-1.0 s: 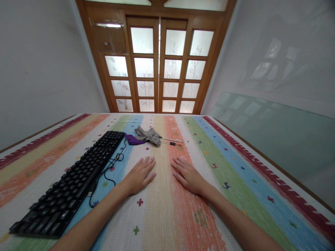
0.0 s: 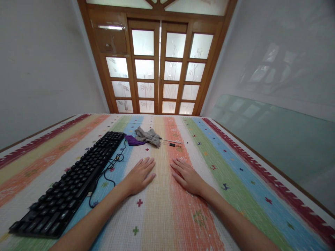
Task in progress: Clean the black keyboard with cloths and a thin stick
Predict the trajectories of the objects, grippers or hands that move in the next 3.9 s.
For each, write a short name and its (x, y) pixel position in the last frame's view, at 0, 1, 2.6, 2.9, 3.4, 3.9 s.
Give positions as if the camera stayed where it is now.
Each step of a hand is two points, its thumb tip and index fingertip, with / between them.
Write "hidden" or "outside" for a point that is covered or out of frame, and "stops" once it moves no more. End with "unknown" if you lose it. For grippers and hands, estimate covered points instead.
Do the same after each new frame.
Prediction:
black wired keyboard: (84, 169) (81, 173) (79, 161) (99, 154) (148, 172) (155, 172)
left hand: (155, 175)/(156, 163) (111, 153)/(104, 142) (104, 161)/(91, 138) (114, 164)/(110, 135) (149, 185)/(162, 150) (161, 183)/(163, 148)
right hand: (174, 175)/(170, 165) (174, 174)/(170, 165) (173, 175)/(169, 165) (177, 166)/(172, 161) (206, 148)/(189, 149) (207, 151)/(197, 146)

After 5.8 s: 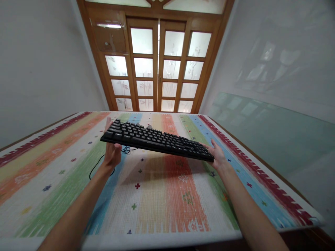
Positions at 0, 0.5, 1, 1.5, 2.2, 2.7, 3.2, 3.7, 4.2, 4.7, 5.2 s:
black wired keyboard: (160, 141) (154, 137) (159, 141) (166, 142) (167, 145) (166, 149) (164, 149) (164, 151) (161, 152) (159, 153) (152, 150)
right hand: (210, 141)/(198, 142) (215, 136)/(196, 143) (205, 139)/(208, 150) (213, 136)/(217, 147) (216, 139)/(218, 148) (210, 137)/(210, 146) (216, 137)/(213, 133) (169, 166)/(175, 144) (169, 167)/(172, 145) (170, 165)/(172, 145) (207, 142)/(198, 137)

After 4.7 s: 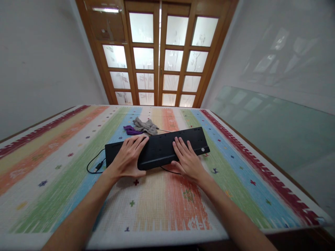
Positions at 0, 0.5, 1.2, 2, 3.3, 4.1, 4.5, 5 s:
black wired keyboard: (159, 149) (151, 146) (155, 146) (163, 148) (171, 137) (167, 145) (169, 158) (168, 165)
left hand: (143, 168)/(150, 139) (139, 162)/(146, 138) (144, 159)/(152, 145) (144, 157)/(162, 158) (106, 130)/(121, 130) (117, 139)/(121, 138) (127, 155)/(125, 148) (137, 182)/(129, 156)
right hand: (170, 162)/(173, 141) (211, 138)/(200, 132) (207, 134)/(198, 138) (211, 134)/(206, 140) (222, 137)/(218, 136) (218, 135)/(207, 136) (205, 143)/(202, 149) (200, 148)/(200, 151)

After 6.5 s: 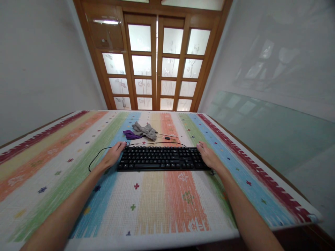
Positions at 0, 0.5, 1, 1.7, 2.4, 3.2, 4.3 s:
left hand: (126, 143)/(127, 147) (125, 146)/(126, 150) (123, 145)/(127, 147) (132, 178)/(134, 148) (132, 177)/(134, 147) (132, 164)/(133, 147) (124, 148)/(126, 153)
right hand: (198, 145)/(196, 143) (200, 147)/(195, 149) (198, 148)/(196, 151) (199, 146)/(196, 152) (198, 149)/(195, 153) (198, 150)/(195, 153) (188, 143)/(187, 144)

